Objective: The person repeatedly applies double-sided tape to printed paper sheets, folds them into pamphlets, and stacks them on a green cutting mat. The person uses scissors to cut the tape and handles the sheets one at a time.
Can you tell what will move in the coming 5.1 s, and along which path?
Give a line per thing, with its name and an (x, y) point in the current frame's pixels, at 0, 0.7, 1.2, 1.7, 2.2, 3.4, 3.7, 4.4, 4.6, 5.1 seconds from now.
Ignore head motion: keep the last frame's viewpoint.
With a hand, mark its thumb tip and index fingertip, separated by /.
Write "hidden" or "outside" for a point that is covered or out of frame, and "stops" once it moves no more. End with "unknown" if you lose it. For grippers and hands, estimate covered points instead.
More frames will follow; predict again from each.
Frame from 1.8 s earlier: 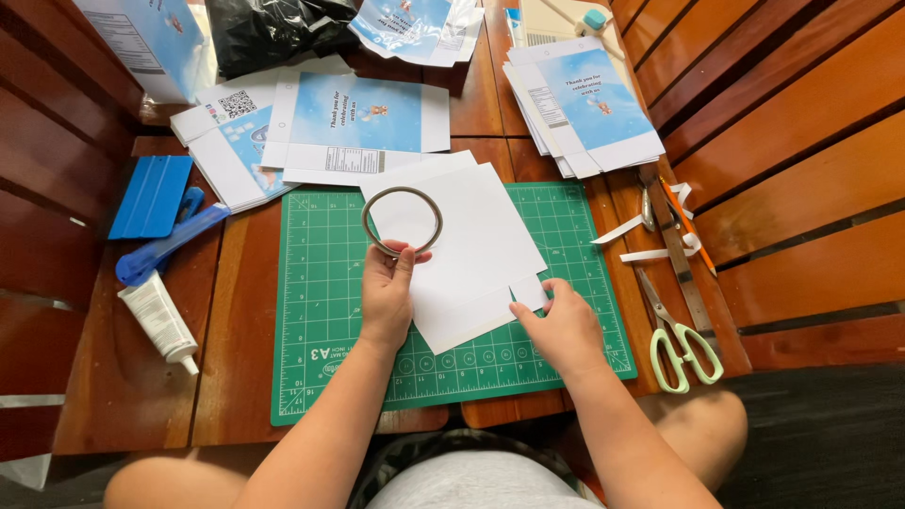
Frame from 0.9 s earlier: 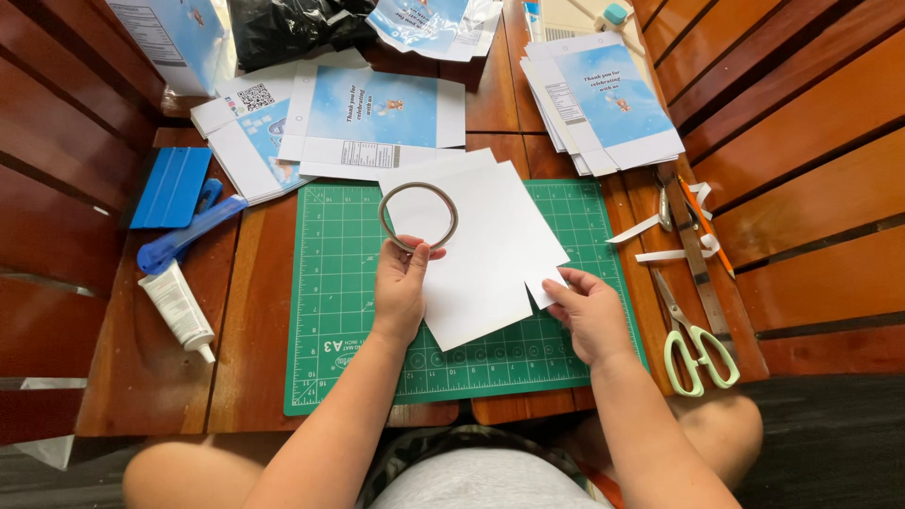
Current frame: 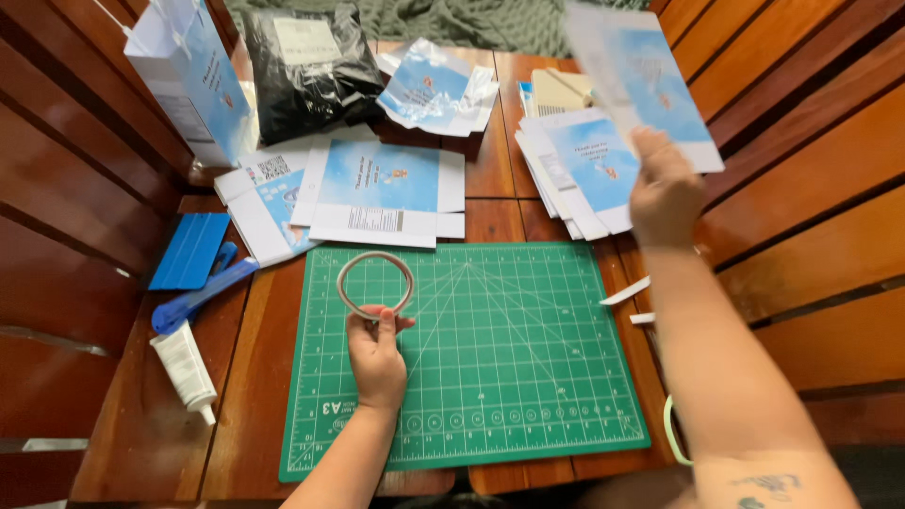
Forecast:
roll of double-sided tape: (375, 286) (384, 283) (384, 282) (381, 282) (331, 291) (486, 355) (495, 355) (534, 423) (526, 430) (519, 437)
blue and white printed paper sheet: (643, 88) (583, 158) stops
blue and white printed paper sheet: (386, 191) (386, 191) (384, 188) (372, 177) (484, 301) (489, 323) (489, 323) (488, 316) stops
left hand: (384, 312)/(384, 312) (392, 310)/(390, 310) (392, 310)/(392, 310) (387, 308)/(387, 307) (345, 317)/(347, 314) (466, 374)/(468, 368) (473, 381)/(471, 388) (456, 392)/(454, 386) (457, 404)/(453, 397) (460, 411)/(451, 400)
right hand: (655, 154)/(638, 129) (462, 233)/(448, 199) (446, 234)/(441, 230) (457, 169)/(448, 176) (488, 390)/(462, 372) (480, 380)/(463, 369) (483, 378)/(480, 343) (503, 414)/(503, 414) (482, 410)/(487, 412) (474, 409)/(482, 410)

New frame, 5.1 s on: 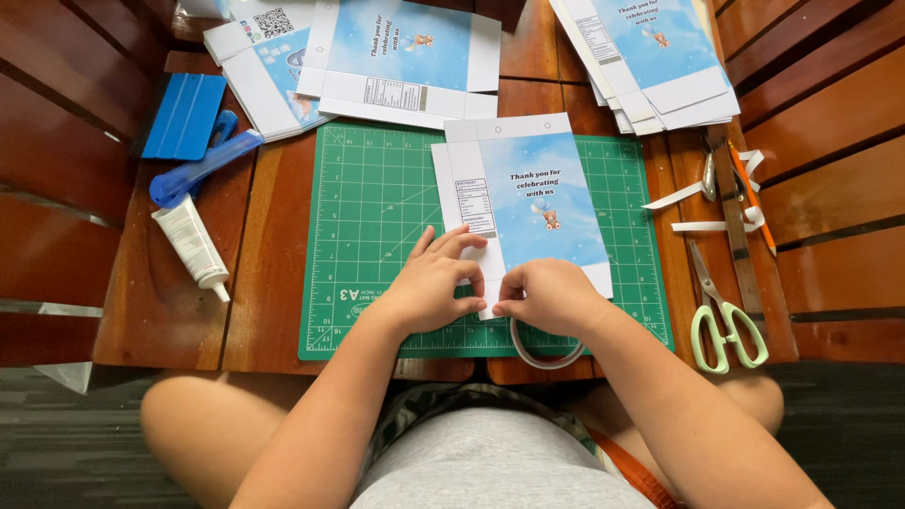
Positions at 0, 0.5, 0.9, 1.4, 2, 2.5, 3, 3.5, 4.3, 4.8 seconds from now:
roll of double-sided tape: (547, 339) (546, 336) (544, 335) (542, 333) (547, 340) (554, 337) (557, 335) (567, 318) (560, 301) (555, 292)
left hand: (486, 310)/(477, 300) (488, 317)/(476, 300) (488, 320)/(476, 300) (489, 321)/(476, 299) (488, 321)/(476, 300) (490, 321)/(477, 300) (506, 313)/(486, 287) (514, 311)/(490, 277) (530, 298)/(530, 276) (526, 304)/(525, 297)
right hand: (501, 309)/(510, 311) (501, 308)/(510, 310) (498, 307)/(511, 311) (498, 305)/(515, 311) (509, 305)/(512, 314) (512, 304)/(524, 312) (521, 298)/(531, 308) (539, 303)/(552, 312) (556, 295)/(553, 288) (553, 306)/(561, 274)

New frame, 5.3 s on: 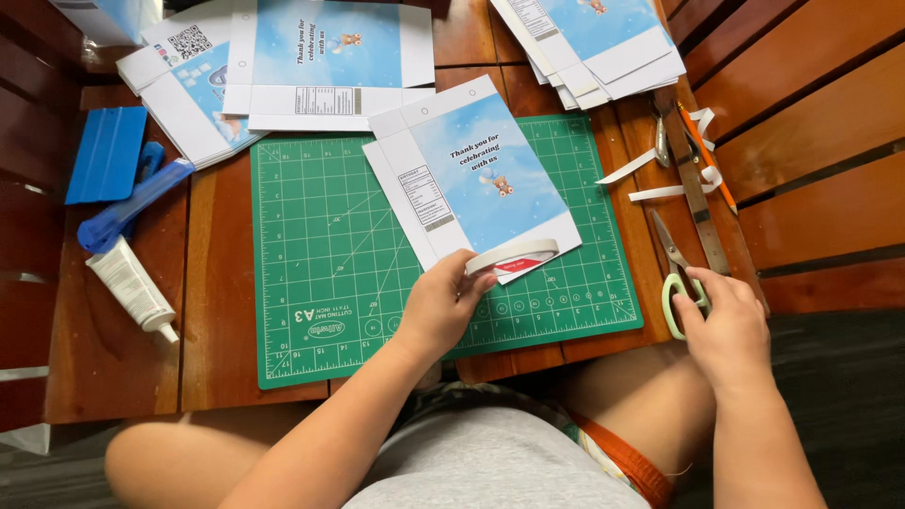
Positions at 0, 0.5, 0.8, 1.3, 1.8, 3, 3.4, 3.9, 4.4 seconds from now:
roll of double-sided tape: (512, 259) (489, 252) (491, 249) (506, 251) (510, 252) (511, 250) (485, 234) (478, 237) (476, 233)
scissors with light green handles: (682, 276) (649, 322) (534, 354) (522, 334) (520, 333) (518, 332) (575, 318) (691, 270) (691, 270)
left hand: (492, 277)/(484, 276) (469, 274)/(469, 276) (475, 274)/(470, 279) (485, 272)/(471, 278) (490, 272)/(464, 280) (494, 269)/(467, 281) (467, 261)/(465, 269) (459, 264)/(460, 262) (459, 261)/(460, 261)
right hand: (685, 298)/(690, 272) (646, 356)/(661, 300) (536, 389)/(545, 342) (523, 362)/(533, 320) (523, 363)/(531, 320) (521, 361)/(526, 320) (569, 339)/(576, 297) (644, 274)/(631, 256) (490, 309)/(489, 283)

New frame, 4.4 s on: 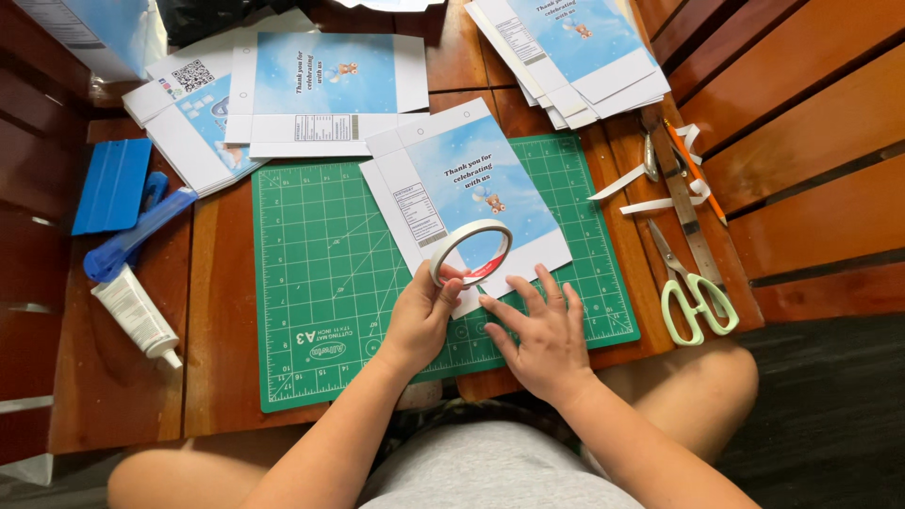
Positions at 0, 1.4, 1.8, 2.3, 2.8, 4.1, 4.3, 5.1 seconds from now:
roll of double-sided tape: (471, 253) (328, 252) (382, 251) (479, 266) (477, 268) (524, 319) stops
blue and white printed paper sheet: (465, 202) (474, 176) (463, 202) stops
left hand: (455, 281)/(456, 281) (337, 283)/(351, 276) (367, 281)/(400, 281) (450, 306)/(445, 295) (463, 312)/(455, 320) (448, 305)/(441, 303) (451, 308)/(442, 304) (451, 312)/(440, 308)
right hand: (487, 327)/(485, 301) (474, 287)/(444, 271) (438, 318)/(435, 279) (486, 301)/(474, 291) (480, 306)/(468, 275) (469, 297)/(474, 297) stops

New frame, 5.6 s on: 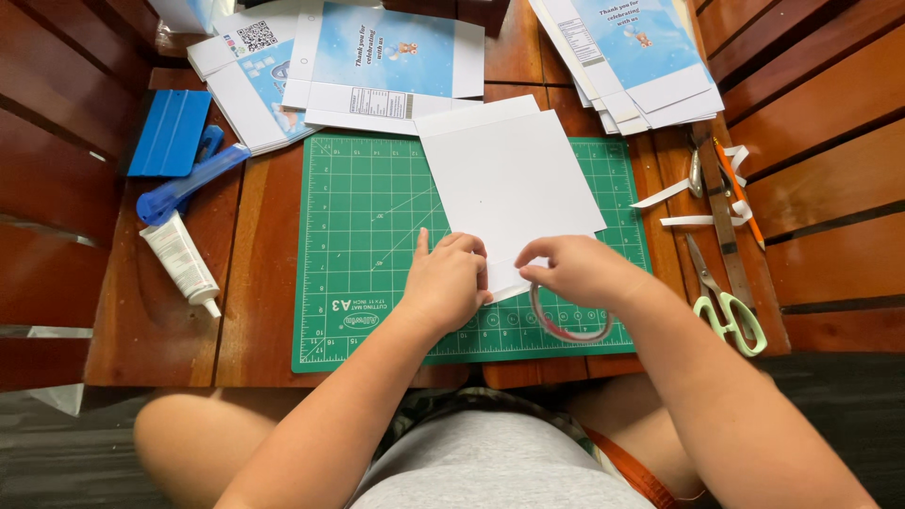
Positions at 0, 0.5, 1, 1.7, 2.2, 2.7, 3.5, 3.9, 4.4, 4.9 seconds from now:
roll of double-sided tape: (571, 308) (603, 293) hidden hidden hidden (609, 283) (604, 265) (579, 249) (578, 242) (576, 239)
scissors with light green handles: (715, 294) (715, 294) (715, 294) (715, 294) (715, 294) (715, 294) (715, 294) (715, 294) (714, 297) (677, 339)
left hand: (488, 300)/(481, 295) (486, 299)/(479, 296) (486, 300)/(479, 297) (487, 301)/(481, 297) (524, 290)/(509, 272) (559, 275)/(544, 252) (570, 273)/(552, 248) (593, 272)/(576, 253) (566, 268)/(553, 266) (565, 266)/(555, 267)
right hand: (527, 271)/(521, 269) (567, 274)/(577, 277) (562, 272)/(574, 274) (561, 272)/(575, 271) (560, 273)/(573, 271) (576, 263)/(592, 259) (601, 256)/(593, 244) (588, 255)/(580, 249) (713, 326)/(719, 300) (675, 381)/(697, 330)

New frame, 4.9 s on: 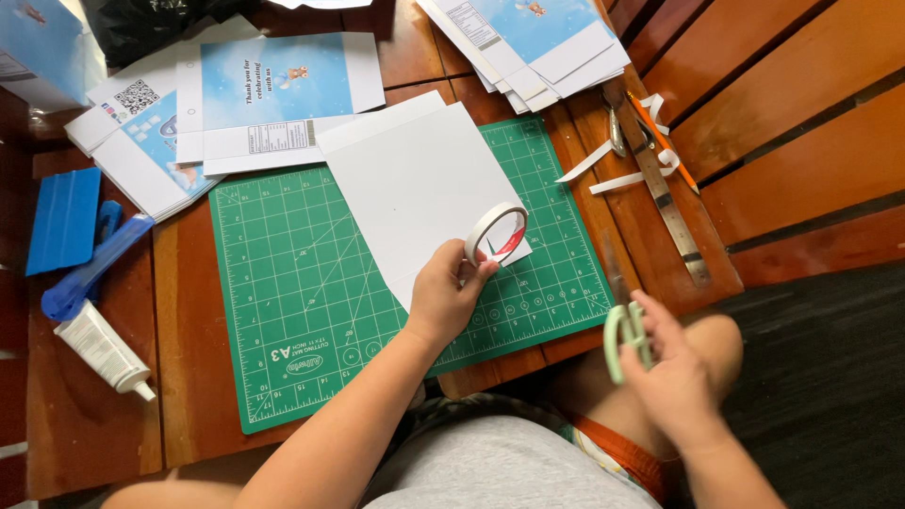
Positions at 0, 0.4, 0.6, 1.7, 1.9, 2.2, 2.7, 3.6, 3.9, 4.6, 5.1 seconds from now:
roll of double-sided tape: (496, 235) (502, 238) (501, 236) (501, 234) (500, 233) (502, 235) (503, 235) (351, 188) (369, 200) stops
scissors with light green handles: (622, 308) (541, 333) (538, 329) (532, 320) (530, 318) (527, 318) (526, 318) (646, 257) stops
left hand: (491, 264)/(482, 267) (492, 261)/(486, 263) (493, 261)/(485, 264) (493, 260)/(488, 260) (494, 260)/(487, 262) (495, 262)/(486, 263) (496, 261)/(487, 265) (345, 210)/(346, 213) (358, 220)/(362, 222) stops
right hand: (627, 352)/(639, 295) (539, 363)/(554, 317) (539, 355)/(551, 311) (537, 350)/(546, 308) (534, 347)/(544, 304) (532, 344)/(540, 303) (530, 345)/(538, 305) (647, 276)/(656, 251) (446, 331)/(450, 294) (483, 299)/(497, 268) (501, 232)/(543, 201)

